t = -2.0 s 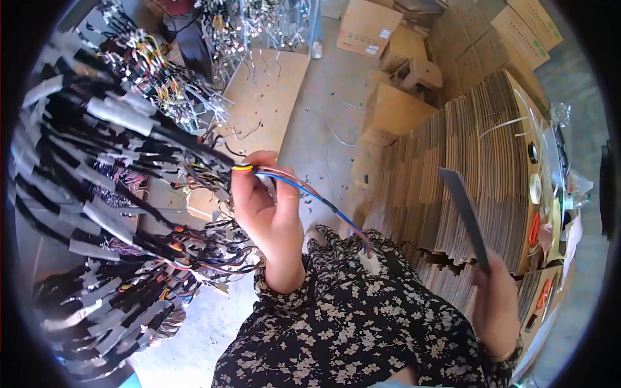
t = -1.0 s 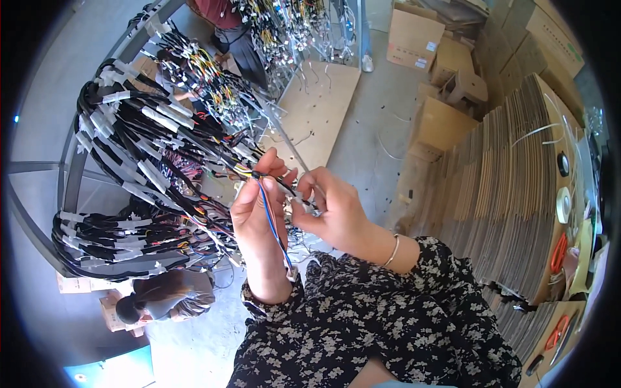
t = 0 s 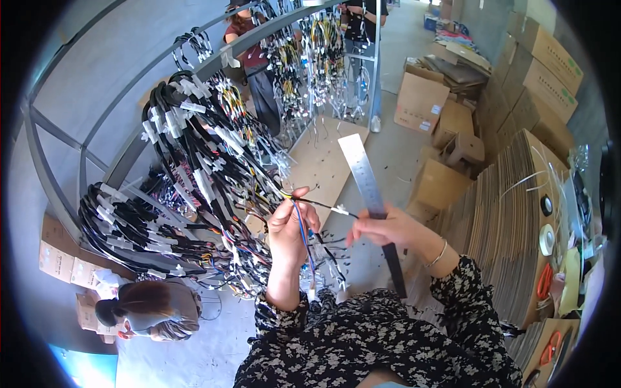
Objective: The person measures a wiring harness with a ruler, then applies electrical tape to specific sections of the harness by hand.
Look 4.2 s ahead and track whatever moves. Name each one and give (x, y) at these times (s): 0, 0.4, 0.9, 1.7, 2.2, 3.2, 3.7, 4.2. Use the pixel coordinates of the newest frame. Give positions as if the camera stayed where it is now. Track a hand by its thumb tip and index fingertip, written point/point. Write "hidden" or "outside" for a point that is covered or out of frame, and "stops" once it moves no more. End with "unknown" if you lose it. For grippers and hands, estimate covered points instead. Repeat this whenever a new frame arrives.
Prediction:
black wiring harness with colored wires and white connectors: (287, 195) (293, 180) (292, 177) (283, 180) (279, 206) (276, 211) (291, 194) (286, 194)
steel ruler: (376, 209) (363, 225) (383, 204) (351, 226) (371, 221) (357, 207) (364, 168) (355, 172)
left hand: (302, 205)/(307, 190) (308, 194)/(308, 181) (313, 187)/(310, 171) (301, 186)/(297, 177) (300, 213)/(301, 204) (299, 213)/(281, 196) (313, 197)/(289, 182) (304, 200)/(283, 192)
right hand: (353, 233)/(352, 246) (346, 231)/(341, 243) (367, 197)/(359, 214) (340, 233)/(344, 250) (370, 219)/(360, 235) (344, 218)/(346, 230) (364, 177)/(373, 186) (362, 178)/(376, 188)

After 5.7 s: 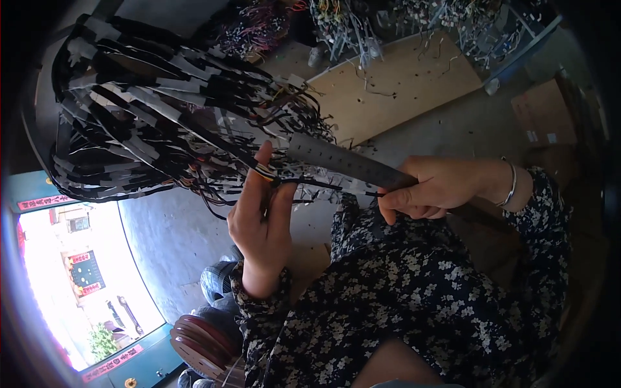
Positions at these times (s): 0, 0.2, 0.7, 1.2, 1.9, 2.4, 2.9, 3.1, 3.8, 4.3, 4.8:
black wiring harness with colored wires and white connectors: (265, 173) (261, 171) (257, 173) (258, 172) (264, 175) (263, 178) (272, 186) (281, 195) (253, 186) (254, 175) (257, 173)
steel ruler: (393, 179) (388, 189) (384, 193) (383, 194) (388, 194) (412, 106) (353, 28) (349, 27) (378, 171) (365, 175) (364, 184)
left hand: (285, 183)/(262, 153) (285, 184)/(266, 154) (278, 186)/(267, 164) (278, 188)/(260, 161) (277, 189)/(270, 161) (284, 181)/(280, 179) (293, 194)/(274, 201) (301, 207)/(280, 215) (289, 194)/(290, 178) (292, 181)/(289, 171) (295, 176)/(292, 168)
right hand: (385, 206)/(396, 226) (382, 215)/(393, 233) (376, 218)/(383, 237) (373, 219)/(381, 246) (377, 215)/(386, 239) (388, 145)/(404, 174) (342, 90)/(361, 92) (339, 90)/(356, 90) (379, 177)/(352, 175) (365, 199)/(351, 176) (366, 206)/(354, 183)

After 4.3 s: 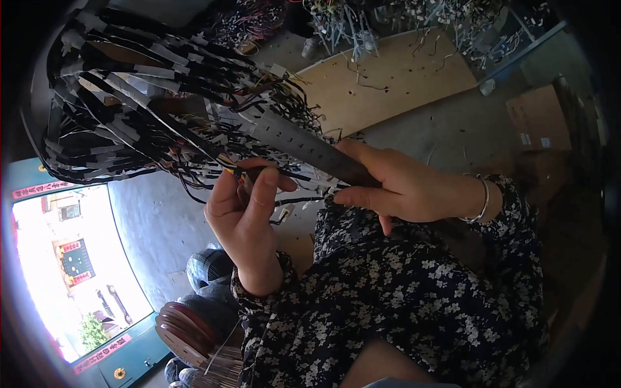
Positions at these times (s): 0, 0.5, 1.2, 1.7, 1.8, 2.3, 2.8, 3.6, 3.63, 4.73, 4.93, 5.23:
black wiring harness with colored wires and white connectors: (229, 166) (232, 164) (240, 164) (242, 169) (247, 165) (268, 136) (265, 147) (255, 139) (248, 142) (226, 163) (222, 168) (216, 166)
steel ruler: (344, 169) (343, 178) (340, 190) (377, 158) (381, 152) (365, 150) (414, 99) (425, 223) (412, 212) (414, 80) (431, 74) (400, 107)
left hand: (267, 173)/(265, 162) (270, 168)/(268, 159) (261, 179)/(244, 152) (236, 196)/(240, 157) (235, 192)/(245, 156) (283, 164)/(270, 140) (286, 168)/(272, 143) (286, 144)/(273, 127) (284, 138)/(269, 123) (239, 169)/(246, 157) (234, 174)/(241, 163) (229, 169)/(234, 165)
right hand: (342, 194)/(331, 169) (343, 201)/(333, 177) (348, 207)/(353, 197) (364, 181)/(351, 171) (367, 170)/(353, 161) (336, 191)/(329, 155) (378, 127)/(370, 120) (373, 264)/(380, 264) (356, 260)/(366, 264) (363, 144)/(344, 100) (364, 115)/(364, 82) (362, 127)/(367, 133)

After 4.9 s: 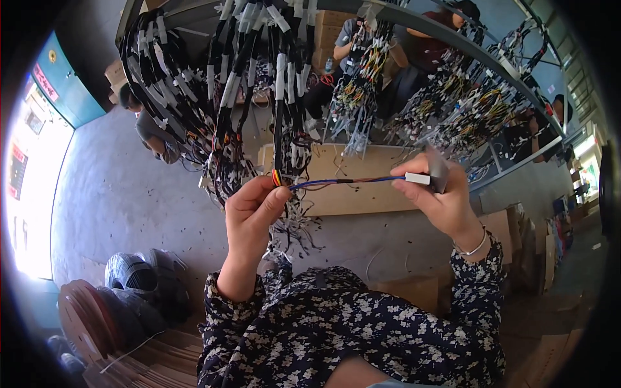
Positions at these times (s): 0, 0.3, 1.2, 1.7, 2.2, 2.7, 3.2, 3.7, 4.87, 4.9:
black wiring harness with colored wires and white connectors: (278, 178) (264, 175) (262, 190) (278, 194) (260, 190) (271, 177) (272, 179) (276, 186) (278, 183) (281, 183)
steel ruler: (438, 175) (408, 190) (367, 239) (353, 254) (340, 247) (337, 244) (342, 248) (340, 251) (402, 206) (415, 210)
left hand: (281, 188)/(285, 184) (273, 183)/(274, 183) (274, 203)/(266, 202) (286, 211)/(281, 208) (269, 203)/(265, 200) (270, 187)/(265, 186) (275, 195)/(268, 190) (278, 195)/(279, 204) (271, 192)/(263, 192) (279, 194)/(271, 194)
right hand: (396, 186)/(401, 169) (383, 195)/(380, 201) (359, 260)/(347, 265) (366, 279)/(340, 281) (357, 266)/(343, 270) (364, 255)/(346, 280) (365, 265)/(341, 274) (372, 277)/(353, 289) (401, 234)/(396, 225) (411, 234)/(407, 224)

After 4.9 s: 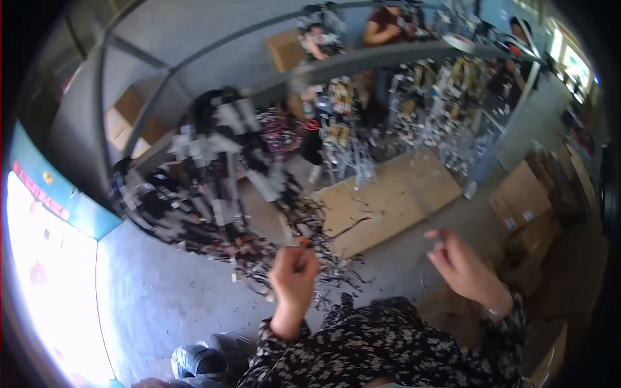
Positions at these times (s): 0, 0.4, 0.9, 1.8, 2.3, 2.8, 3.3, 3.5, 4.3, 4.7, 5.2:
black wiring harness with colored wires and white connectors: (304, 242) (301, 217) (297, 201) (292, 173) (314, 212) (289, 226) (321, 229) (325, 231) (316, 251) (319, 249) (321, 249)
steel ruler: (432, 228) (453, 167) (567, 308) hidden hidden hidden hidden hidden hidden hidden hidden
roll of white tape: hidden outside outside outside hidden (324, 270) (373, 234) (381, 228) (386, 241) (385, 244) (383, 250)
left hand: (305, 253)/(298, 255) (305, 223)/(301, 222) (311, 178)/(305, 178) (298, 184)/(296, 179) (319, 222)/(310, 218) (294, 233)/(285, 232) (357, 265)/(326, 235) (371, 266)/(335, 237) (353, 275)/(330, 256) stops
right hand: (433, 252)/(428, 243) (454, 221)/(454, 221) (556, 321)/(556, 324) outside unknown

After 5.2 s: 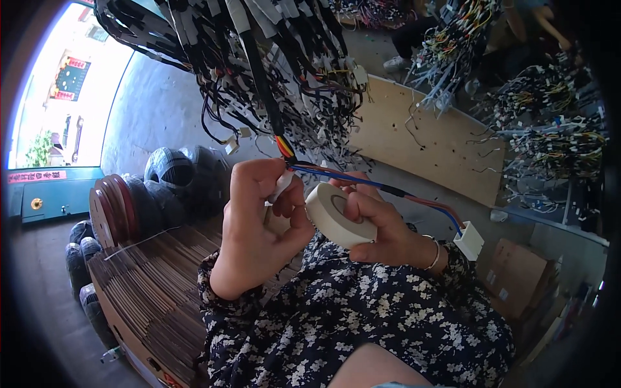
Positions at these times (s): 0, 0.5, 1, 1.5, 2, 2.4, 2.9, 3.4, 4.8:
black wiring harness with colored wires and white connectors: (284, 148) (284, 146) (286, 141) (288, 150) (297, 157) (295, 152) (300, 152) (284, 168) (280, 167)
roll of white tape: (341, 215) (341, 210) (338, 205) (319, 184) (296, 159) (310, 165) (307, 170) (289, 181) (260, 184)
left hand: (301, 203)/(278, 167) (308, 211)/(285, 165) (306, 195)/(283, 156) (286, 192)/(279, 158) (278, 211)/(241, 180) (274, 192)/(264, 173) (275, 177)/(272, 172) (269, 185)/(265, 186) (274, 202)/(252, 200)
right hand: (349, 269)/(346, 223) (338, 255)/(350, 219) (333, 244)/(346, 215) (275, 215)/(262, 167) (298, 212)/(291, 109) (321, 208)/(301, 113) (330, 204)/(295, 125) (296, 226)/(254, 157) (288, 216)/(267, 192)

